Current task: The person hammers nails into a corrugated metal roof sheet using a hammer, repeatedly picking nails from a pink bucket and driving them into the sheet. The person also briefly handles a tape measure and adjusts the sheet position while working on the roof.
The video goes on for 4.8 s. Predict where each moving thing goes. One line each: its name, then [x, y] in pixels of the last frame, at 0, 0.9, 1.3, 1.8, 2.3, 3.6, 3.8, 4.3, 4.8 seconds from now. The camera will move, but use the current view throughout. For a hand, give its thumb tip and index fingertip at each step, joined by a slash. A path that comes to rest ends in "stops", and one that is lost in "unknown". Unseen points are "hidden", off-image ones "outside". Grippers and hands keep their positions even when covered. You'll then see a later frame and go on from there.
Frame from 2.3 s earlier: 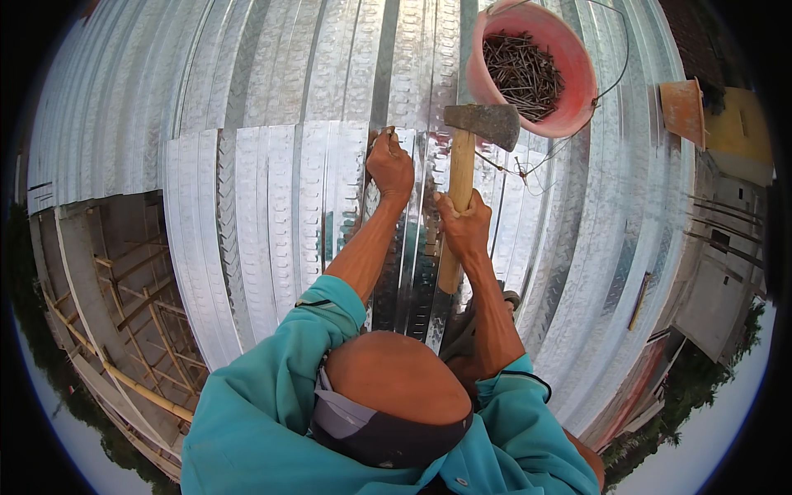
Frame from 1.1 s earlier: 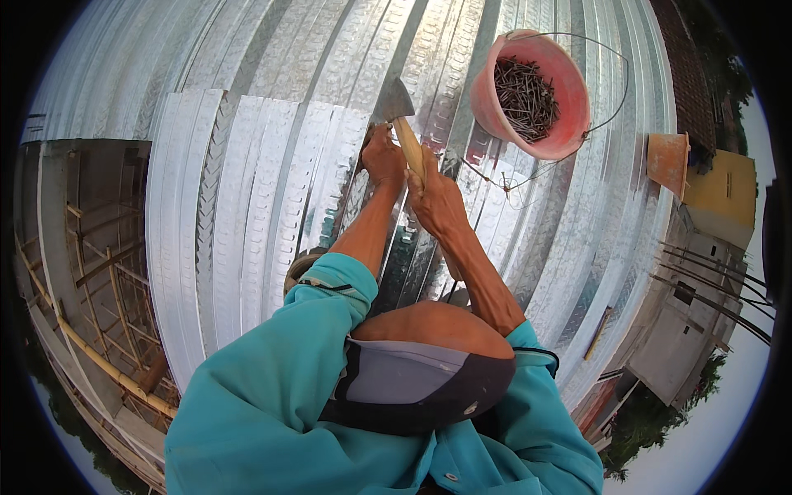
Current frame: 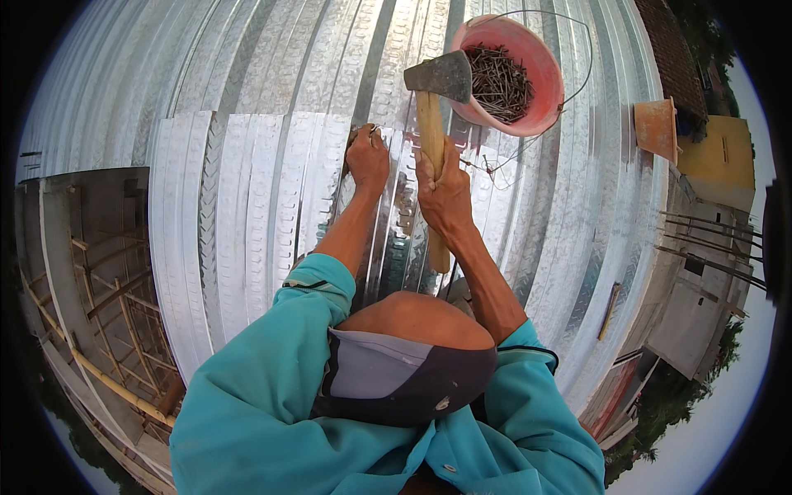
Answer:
hatchet-style hammer with wooden handle: [432, 134] [406, 194] [401, 199] [414, 202] [421, 200] [412, 137] [385, 139] [391, 146] [555, 298]
small bunch of nails: hidden hidden [493, 75] [347, 125] [347, 134] [364, 135] [357, 134] [359, 132] [388, 108]
left hand: [373, 132]/[371, 126] [483, 93]/[480, 83] [498, 80]/[490, 73] [344, 121]/[351, 117] [356, 130]/[353, 127] [368, 134]/[367, 131] [369, 132]/[368, 130] [363, 127]/[363, 124] [392, 105]/[393, 103]
right hand: [420, 159]/[441, 133] [393, 206]/[402, 195] [389, 212]/[400, 200] [401, 211]/[406, 204] [407, 203]/[412, 199] [399, 165]/[425, 126] [389, 169]/[400, 130] [392, 174]/[405, 141] [548, 310]/[555, 294]

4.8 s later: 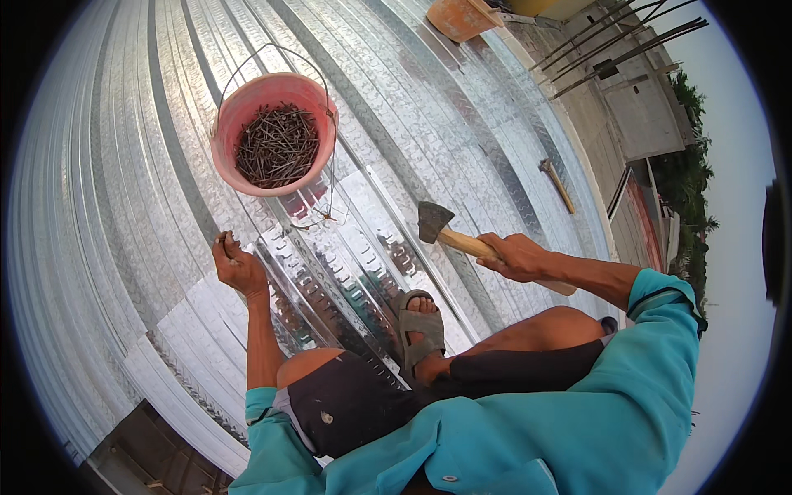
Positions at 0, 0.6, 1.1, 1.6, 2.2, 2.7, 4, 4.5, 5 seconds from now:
hatchet-style hammer with wooden handle: [475, 246] [460, 237] [462, 248] stops
orange plastic bucket: [462, 16] [462, 16] [462, 16] [470, 34] [484, 68] [418, 135] [416, 143] [423, 138] [437, 131]
small bunch of nails: [228, 241] [431, 144] [419, 138] [421, 140] [411, 145] [359, 247] [371, 197] [370, 173] hidden
left hand: [227, 237]/[228, 234] [431, 147]/[428, 145] [417, 141]/[416, 137] [416, 143]/[417, 138] [411, 150]/[411, 144] [364, 243]/[358, 234] [391, 180]/[384, 179] [395, 163]/[392, 161] [395, 124]/[392, 127]
right hand: [477, 262]/[475, 241] [451, 254]/[464, 255] [491, 30]/[504, 16] [470, 20]/[479, 24] [510, 91]/[512, 76] [458, 194]/[460, 191] [394, 180]/[397, 178] [407, 170]/[406, 167] [397, 170]/[403, 168]

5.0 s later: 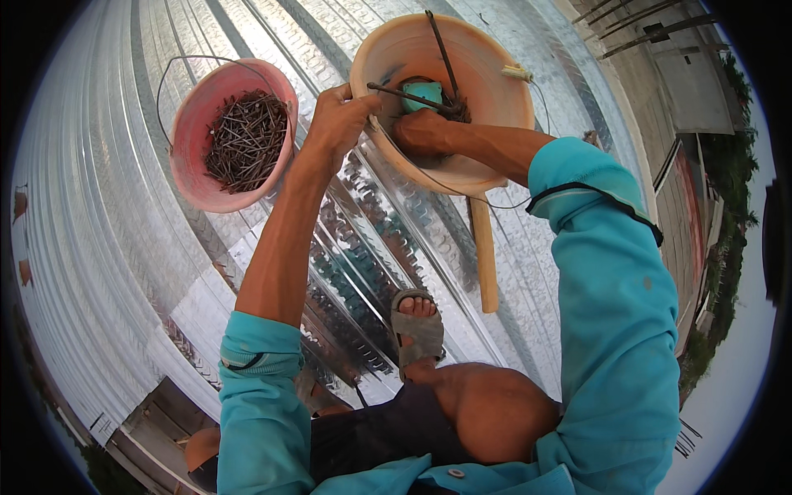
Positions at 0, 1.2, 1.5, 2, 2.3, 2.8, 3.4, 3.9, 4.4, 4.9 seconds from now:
hatchet-style hammer with wooden handle: [483, 238] [483, 238] [483, 238] [483, 238] [483, 238] [483, 238] [491, 210] [508, 219] [295, 251] [258, 255]
small bunch of nails: hidden [408, 120] [237, 250] [233, 309] [254, 282] hidden hidden hidden hidden hidden
single long nail: hidden [453, 67] [326, 241] [237, 250] [238, 249] [240, 252] [238, 255] [240, 248] stops
left hand: [378, 102]/[379, 104] [429, 127]/[426, 124] [263, 265]/[266, 257] [225, 295]/[229, 288] [247, 282]/[252, 275] [243, 249]/[241, 244] stops
right hand: [404, 145]/[413, 142] [474, 46]/[469, 60] [359, 243]/[356, 228] [241, 243]/[242, 239] [242, 241]/[244, 238] [243, 248]/[240, 242] [466, 248]/[489, 228] [501, 264]/[510, 247] [313, 280]/[299, 243] [278, 272]/[257, 245]

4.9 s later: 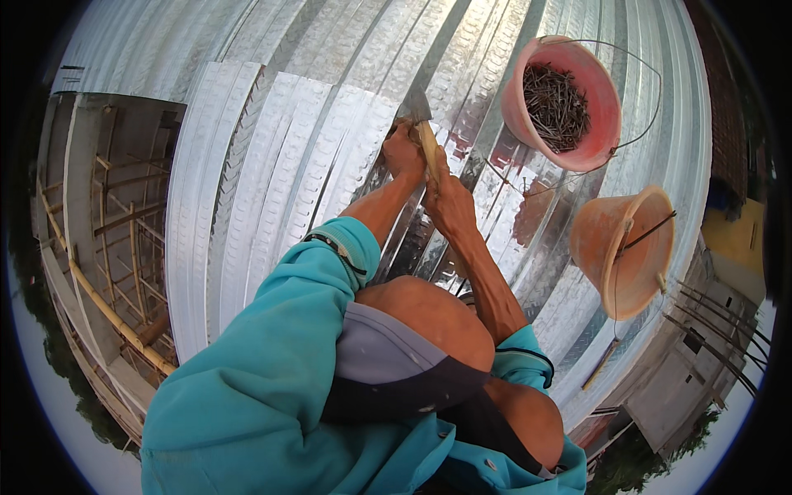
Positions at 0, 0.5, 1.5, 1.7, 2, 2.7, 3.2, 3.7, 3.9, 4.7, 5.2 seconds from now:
hatchet-style hammer with wooden handle: [429, 151] [437, 158] [409, 162] [411, 142] [404, 149] [416, 158] [408, 155] [429, 141] [425, 158] [455, 153] [440, 147]
left hand: [412, 126]/[409, 123] [409, 129]/[406, 123] [377, 157]/[371, 135] stops
right hand: [427, 180]/[442, 146] [429, 184]/[448, 153] [400, 190]/[426, 163] [404, 169]/[435, 142] [406, 175]/[429, 144] [410, 187]/[437, 157] [413, 180]/[437, 147] [416, 168]/[451, 140] [418, 184]/[449, 156] [426, 170]/[475, 147] [444, 165]/[452, 132]

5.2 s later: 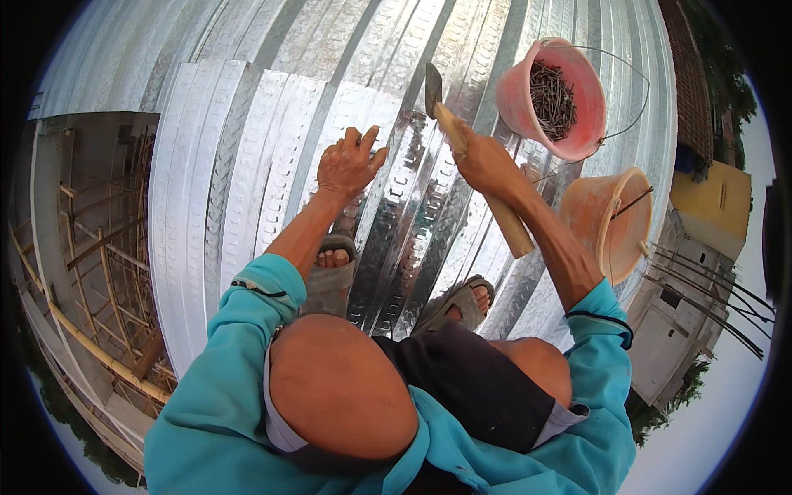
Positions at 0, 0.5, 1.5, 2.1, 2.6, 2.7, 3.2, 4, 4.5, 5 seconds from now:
hatchet-style hammer with wooden handle: [462, 144] [405, 201] [418, 174] [394, 173] [408, 174] [418, 173] [392, 166] [417, 194] [428, 172] [432, 147]
small bunch of nails: [360, 140] [351, 150] [399, 165] hidden hidden hidden hidden hidden [367, 151] [365, 147]
left hand: [381, 152]/[374, 130] [364, 145]/[360, 139] [420, 154]/[419, 160] [419, 142]/[411, 148] [422, 145]/[418, 148] [426, 142]/[423, 146] [411, 139]/[406, 142] [431, 155]/[430, 164] [384, 164]/[362, 147] [382, 164]/[359, 148]
right hand: [455, 158]/[458, 125] [394, 229]/[399, 213] [410, 199]/[405, 191] [375, 174]/[374, 178] [406, 187]/[402, 182] [417, 185]/[413, 179] [379, 176]/[385, 168] [416, 211]/[411, 204] [418, 189]/[443, 160] [415, 171]/[445, 143]

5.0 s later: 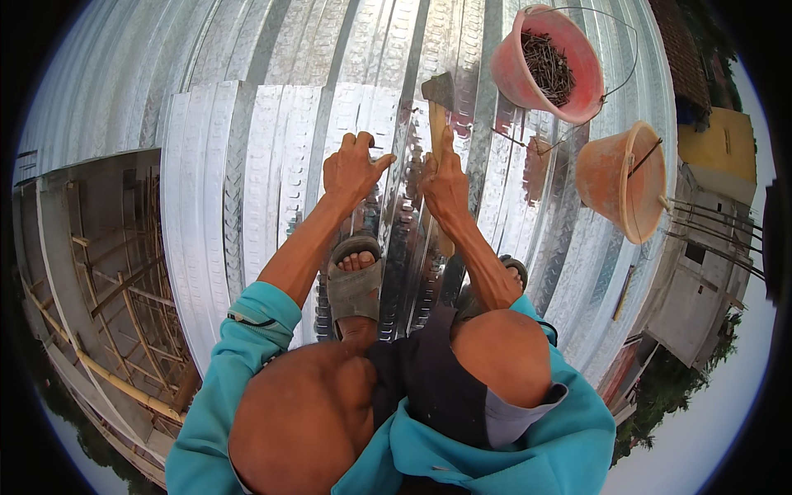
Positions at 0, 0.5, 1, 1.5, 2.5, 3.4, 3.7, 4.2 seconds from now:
hatchet-style hammer with wooden handle: [439, 134] [467, 132] [432, 145] [429, 125] [446, 138] outside outside outside
left hand: [393, 159]/[367, 147] [390, 159]/[366, 146] [394, 159]/[369, 147] [394, 160]/[369, 147] [399, 164]/[374, 148] [171, 153]/[175, 157] [176, 158]/[174, 172] [189, 163]/[183, 176]
right hand: [427, 161]/[452, 127] [431, 158]/[464, 126] [429, 157]/[451, 126] [427, 148]/[448, 115] [436, 163]/[460, 132] outside outside outside

